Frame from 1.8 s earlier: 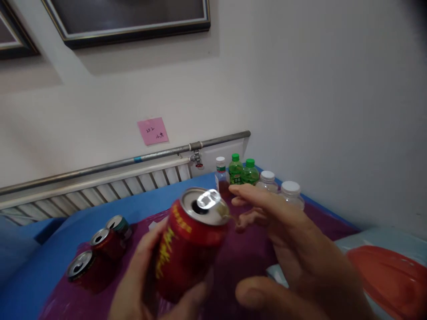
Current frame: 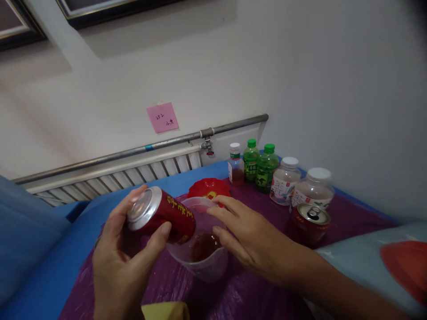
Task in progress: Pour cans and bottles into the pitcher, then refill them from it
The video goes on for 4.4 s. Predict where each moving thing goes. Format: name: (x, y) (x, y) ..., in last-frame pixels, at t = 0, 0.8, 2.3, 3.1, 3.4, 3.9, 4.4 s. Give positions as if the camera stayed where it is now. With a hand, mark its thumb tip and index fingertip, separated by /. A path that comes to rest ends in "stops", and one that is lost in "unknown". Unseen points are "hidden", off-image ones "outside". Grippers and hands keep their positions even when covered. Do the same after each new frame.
left hand: (164, 217)/(139, 193) (165, 220)/(140, 195) (169, 221)/(147, 193) (162, 220)/(138, 196) (160, 221)/(133, 194) (173, 226)/(146, 192) (146, 280)/(121, 250)
right hand: (218, 226)/(206, 219) (216, 225)/(205, 222) (215, 225)/(207, 223) (216, 224)/(207, 222) (216, 224)/(206, 223) (216, 227)/(208, 230) (215, 227)/(207, 231)

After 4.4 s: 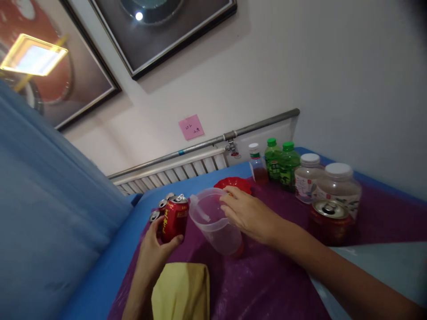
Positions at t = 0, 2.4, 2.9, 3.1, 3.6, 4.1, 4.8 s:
red herbal tea can: (175, 220) (150, 239) stops
red herbal tea can: (330, 222) (249, 255) (178, 229) (172, 211) (185, 204) (201, 200) (204, 201)
right hand: (223, 206)/(218, 209) (254, 254)/(228, 222) (187, 219)/(185, 183) (215, 194)/(211, 171) (225, 192)/(218, 186) (221, 190)/(214, 189) (222, 190)/(213, 187)

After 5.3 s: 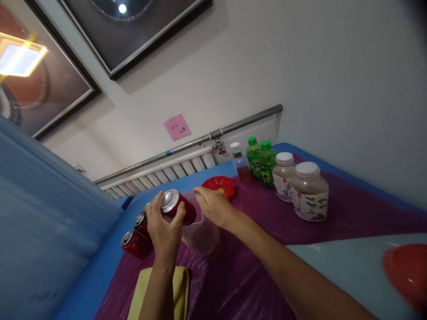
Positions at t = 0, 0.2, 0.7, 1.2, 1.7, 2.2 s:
red herbal tea can: (178, 207) (178, 208) (178, 207) (178, 207) (177, 207) (147, 228)
left hand: (179, 202)/(162, 191) (179, 202)/(161, 191) (179, 202)/(161, 191) (179, 202)/(161, 192) (177, 202)/(159, 193) (147, 241)/(136, 226)

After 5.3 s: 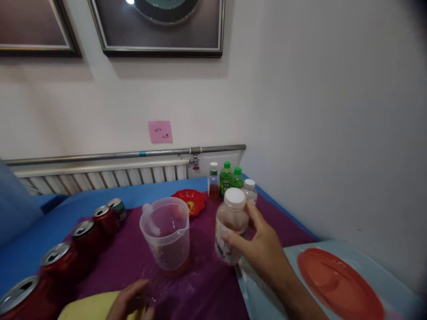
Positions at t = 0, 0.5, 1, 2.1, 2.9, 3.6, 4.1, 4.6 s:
tea bottle with lemon label: (231, 228) (131, 291) (100, 270) (152, 204) (128, 233) (151, 275) (150, 283) (121, 254)
white cap of lemon tea bottle: (235, 198) (153, 237) (185, 189) (194, 201) (192, 201) (186, 216) (167, 232) (116, 219)
right hand: (226, 229)/(231, 196) (154, 271)/(167, 210) (182, 194)/(182, 181) (183, 207)/(178, 200) (181, 208)/(179, 200) (175, 237)/(166, 220) (165, 254)/(154, 239) (178, 237)/(175, 203)

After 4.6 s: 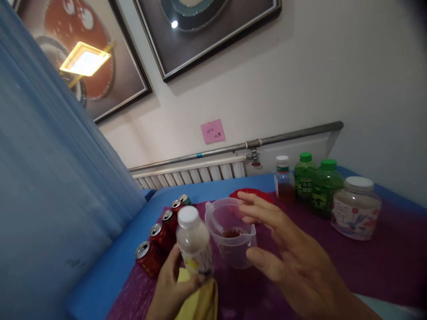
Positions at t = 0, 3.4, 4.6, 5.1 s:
tea bottle with lemon label: (195, 246) (201, 196) stops
white cap of lemon tea bottle: (188, 216) (192, 187) stops
tea bottle with pink grapefruit label: (356, 210) (180, 234) (185, 225) (204, 252)
white cap of grapefruit tea bottle: (359, 184) (287, 206) (258, 207) (241, 223)
left hand: (203, 272)/(193, 240) (174, 240)/(157, 215) (189, 241)/(176, 218) unknown
right hand: (246, 247)/(238, 209) (281, 212)/(272, 198) (254, 213)/(249, 201) (245, 234)/(234, 214)

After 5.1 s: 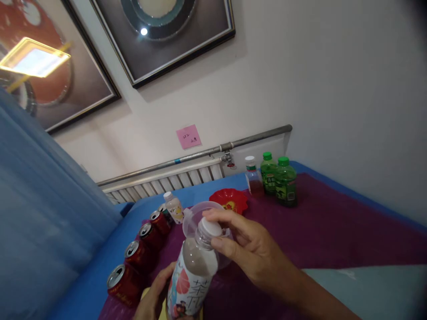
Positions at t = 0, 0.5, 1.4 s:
tea bottle with pink grapefruit label: (171, 248) hidden (167, 220)
white cap of grapefruit tea bottle: (210, 227) (200, 248) (159, 206)
right hand: (214, 237)/(204, 219) (210, 263)/(198, 239) (239, 196)/(237, 184)

